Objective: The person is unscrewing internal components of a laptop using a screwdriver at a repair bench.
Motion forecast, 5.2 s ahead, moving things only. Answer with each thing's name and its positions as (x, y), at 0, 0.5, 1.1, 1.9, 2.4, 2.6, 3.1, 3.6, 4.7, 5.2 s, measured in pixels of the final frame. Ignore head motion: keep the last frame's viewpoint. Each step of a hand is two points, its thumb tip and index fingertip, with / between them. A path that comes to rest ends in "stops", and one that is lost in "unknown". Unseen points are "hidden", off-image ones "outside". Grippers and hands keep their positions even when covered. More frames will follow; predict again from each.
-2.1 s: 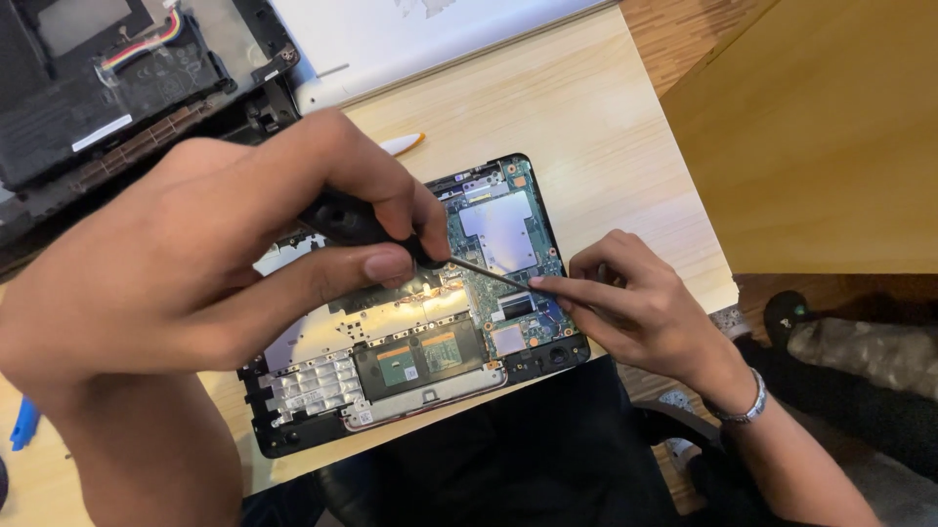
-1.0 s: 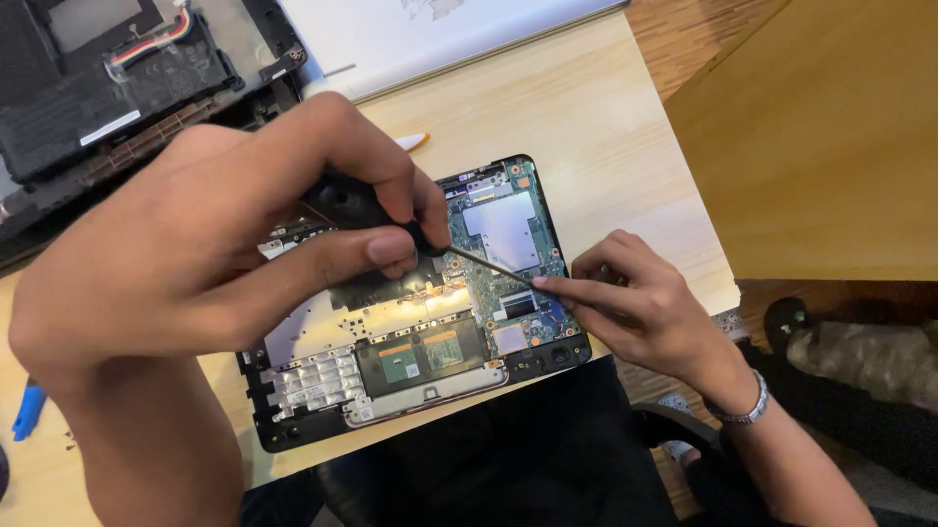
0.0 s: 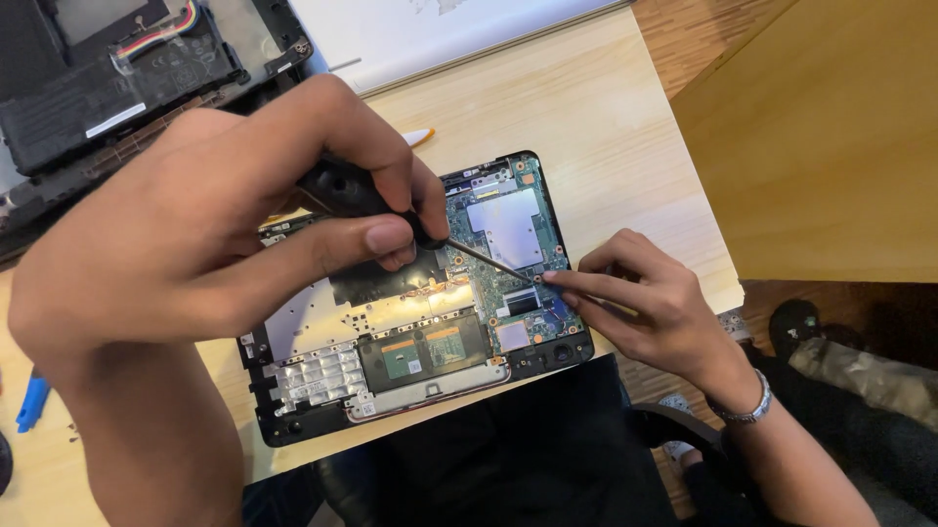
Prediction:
black-handled long screwdriver: (413, 225) (422, 230) (424, 230) (426, 232) (451, 238) (531, 249) (583, 234) (595, 222) (639, 253) (606, 217)
left hand: (394, 230)/(387, 203) (398, 235)/(393, 206) (400, 234)/(394, 203) (400, 239)/(400, 210) (455, 264)/(452, 184) (530, 268)/(581, 188) (579, 243)/(672, 150) (631, 252)/(656, 83) (619, 262)/(652, 187) (622, 239)/(612, 167)
right hand: (566, 293)/(546, 273) (566, 294)/(544, 274) (565, 293)/(543, 272) (564, 292)/(544, 272) (564, 290)/(544, 271) (566, 293)/(544, 272) (561, 292)/(546, 248) (542, 270)/(558, 274) (545, 283)/(542, 268) (541, 280)/(534, 268)

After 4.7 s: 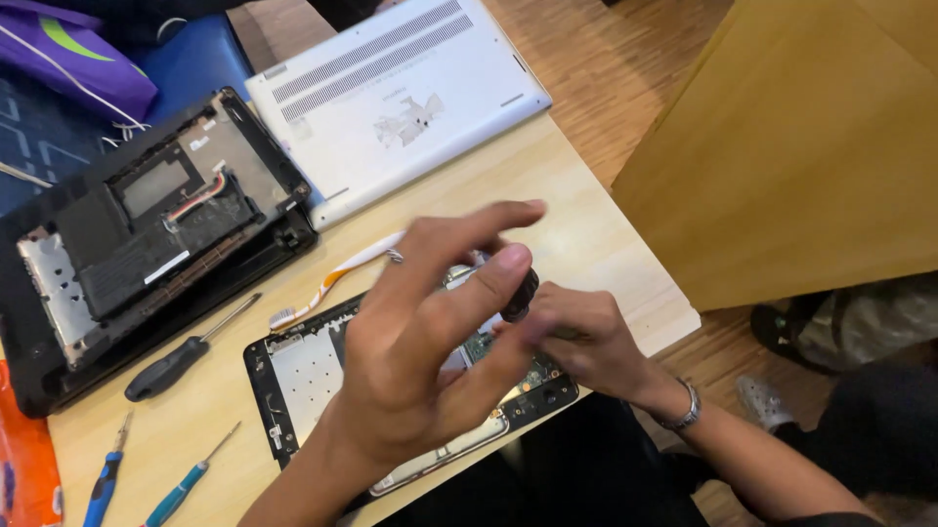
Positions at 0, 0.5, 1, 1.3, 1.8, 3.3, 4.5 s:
black-handled long screwdriver: (522, 297) (501, 278) (506, 295) (510, 303) (525, 285) (532, 304) (538, 370)
left hand: (522, 306)/(506, 257) (523, 290)/(487, 249) (535, 303)/(516, 264) (530, 317)/(536, 268) (544, 308)/(506, 256) (530, 327)/(522, 271) (600, 368)/(589, 346)
right hand: (517, 337)/(512, 325) (513, 335)/(506, 327) (513, 331)/(524, 332) (516, 332)/(526, 327) (508, 332)/(527, 329) (522, 328)/(531, 326) (520, 337)/(523, 337)

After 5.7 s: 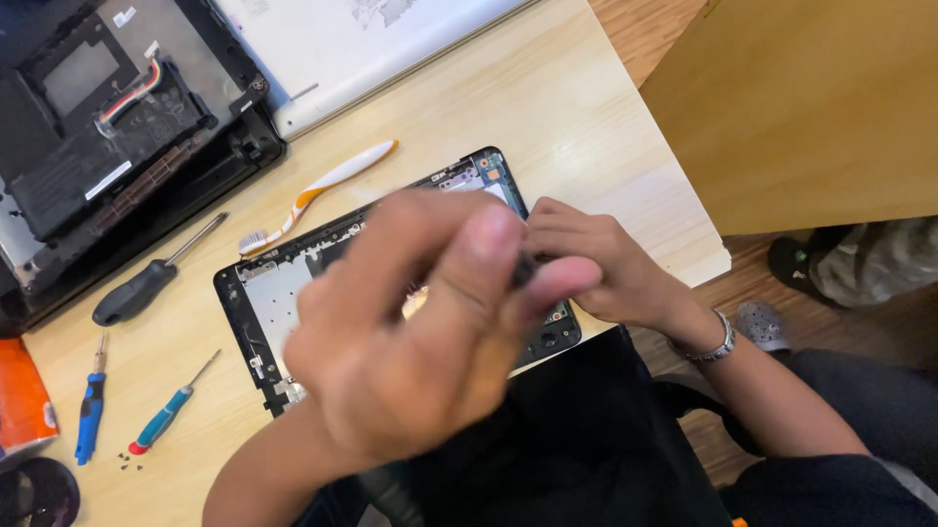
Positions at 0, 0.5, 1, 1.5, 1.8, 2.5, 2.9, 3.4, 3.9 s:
black-handled long screwdriver: (523, 271) (523, 282) (523, 295) (197, 188) (102, 1) (234, 17) (116, 12) (346, 165) (382, 155)
left hand: (563, 252)/(507, 200) (484, 206)/(462, 163) (539, 297)/(561, 291) (89, 188)/(88, 114) outside (162, 15)/(152, 17) outside (273, 103)/(253, 90) (322, 94)/(307, 88)
right hand: (534, 277)/(517, 270) (537, 267)/(556, 285) (523, 285)/(517, 277) (515, 260)/(495, 242) (517, 254)/(498, 248) (519, 255)/(503, 257) (524, 245)/(505, 241) (549, 221)/(528, 209) (541, 235)/(530, 229)

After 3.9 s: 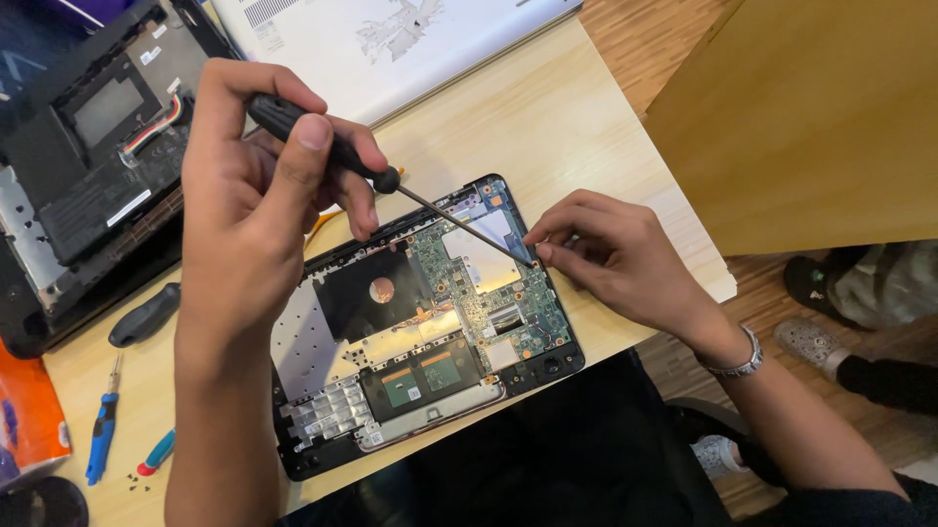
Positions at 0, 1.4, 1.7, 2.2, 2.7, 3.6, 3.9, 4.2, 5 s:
black-handled long screwdriver: (377, 174) (384, 193) (390, 198) (443, 264) (502, 244) (577, 178) (539, 155) (564, 153) (540, 191)
left hand: (318, 119)/(305, 113) (329, 159)/(309, 145) (340, 160)/(318, 145) (417, 280)/(439, 228) (551, 248)/(509, 184) (539, 177)/(580, 114) (576, 192)/(574, 153) (635, 215)/(594, 171) (640, 229)/(601, 192)
right hand: (538, 249)/(527, 244) (532, 253)/(526, 248) (530, 255)/(526, 249) (539, 244)/(522, 244) (536, 262)/(546, 260) (539, 253)/(533, 250) (536, 248)/(540, 245) (575, 247)/(602, 272) (572, 257)/(601, 274)

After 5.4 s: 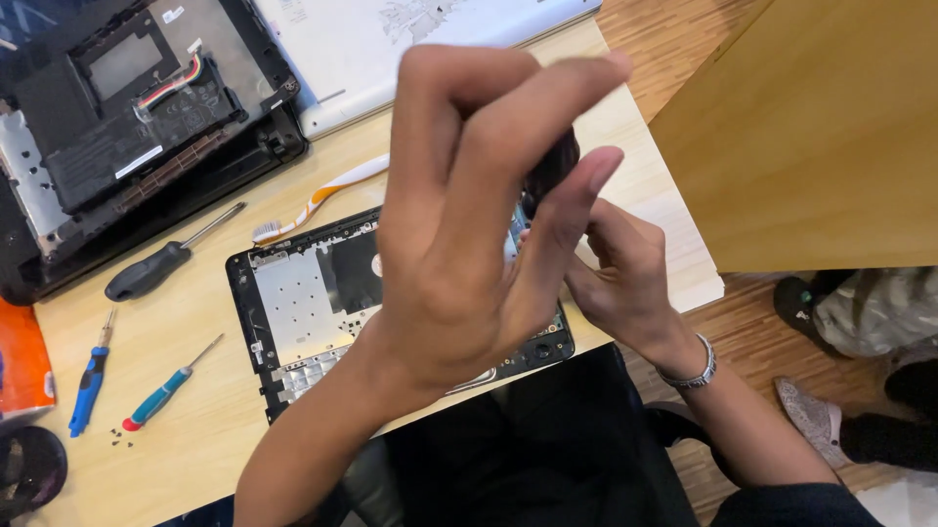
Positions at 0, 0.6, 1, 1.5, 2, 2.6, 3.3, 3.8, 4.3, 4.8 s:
black-handled long screwdriver: (550, 170) (653, 167) (629, 202) (599, 154) hidden hidden hidden (405, 123) outside (323, 5)
left hand: (613, 164)/(599, 75) (605, 186)/(647, 136) (626, 208)/(647, 160) (633, 147)/(593, 160) (525, 183)/(616, 156) (580, 117)/(570, 155) (618, 157)/(579, 203) (430, 82)/(369, 3) outside outside
right hand: (545, 236)/(547, 232) (576, 234)/(594, 265) (557, 238)/(596, 268) (554, 231)/(580, 256) (549, 236)/(570, 243) (550, 241)/(576, 255) (550, 255)/(568, 253) (547, 213)/(531, 192) (530, 247)/(513, 215) (535, 242)/(512, 218)

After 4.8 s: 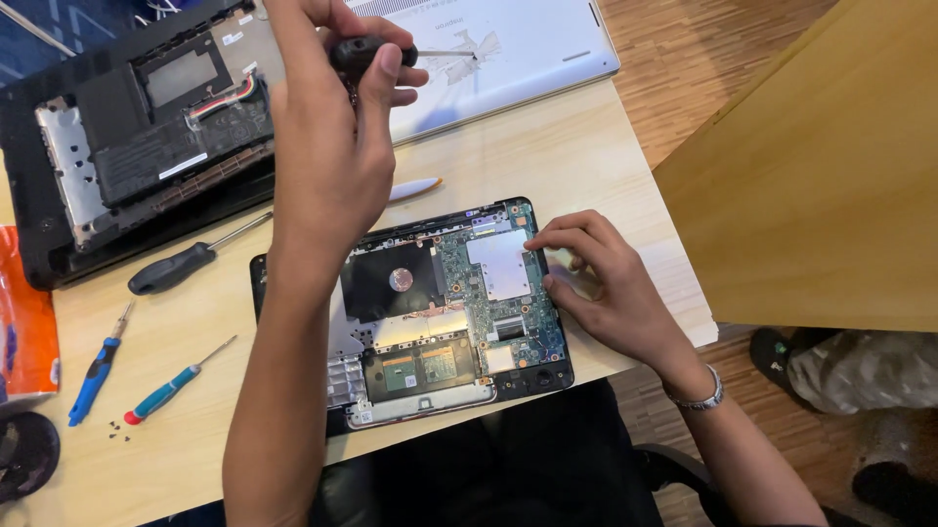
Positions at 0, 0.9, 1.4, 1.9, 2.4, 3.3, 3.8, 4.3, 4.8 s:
black-handled long screwdriver: (399, 54) (406, 197) (422, 201) (416, 200) (417, 205) (419, 212) (416, 213) (402, 204) (419, 202)
left hand: (380, 39)/(354, 34) (392, 207)/(385, 173) (422, 212)/(423, 178) (424, 213)/(424, 182) (426, 219)/(426, 188) (430, 227)/(433, 203) (428, 230)/(429, 202) (407, 221)/(409, 185) (429, 222)/(429, 185)
right hand: (546, 274)/(528, 249) (552, 253)/(542, 236) (541, 262)/(526, 217) (526, 264)/(515, 213) (524, 264)/(518, 215) (524, 261)/(517, 215) (526, 262)/(522, 209) stops

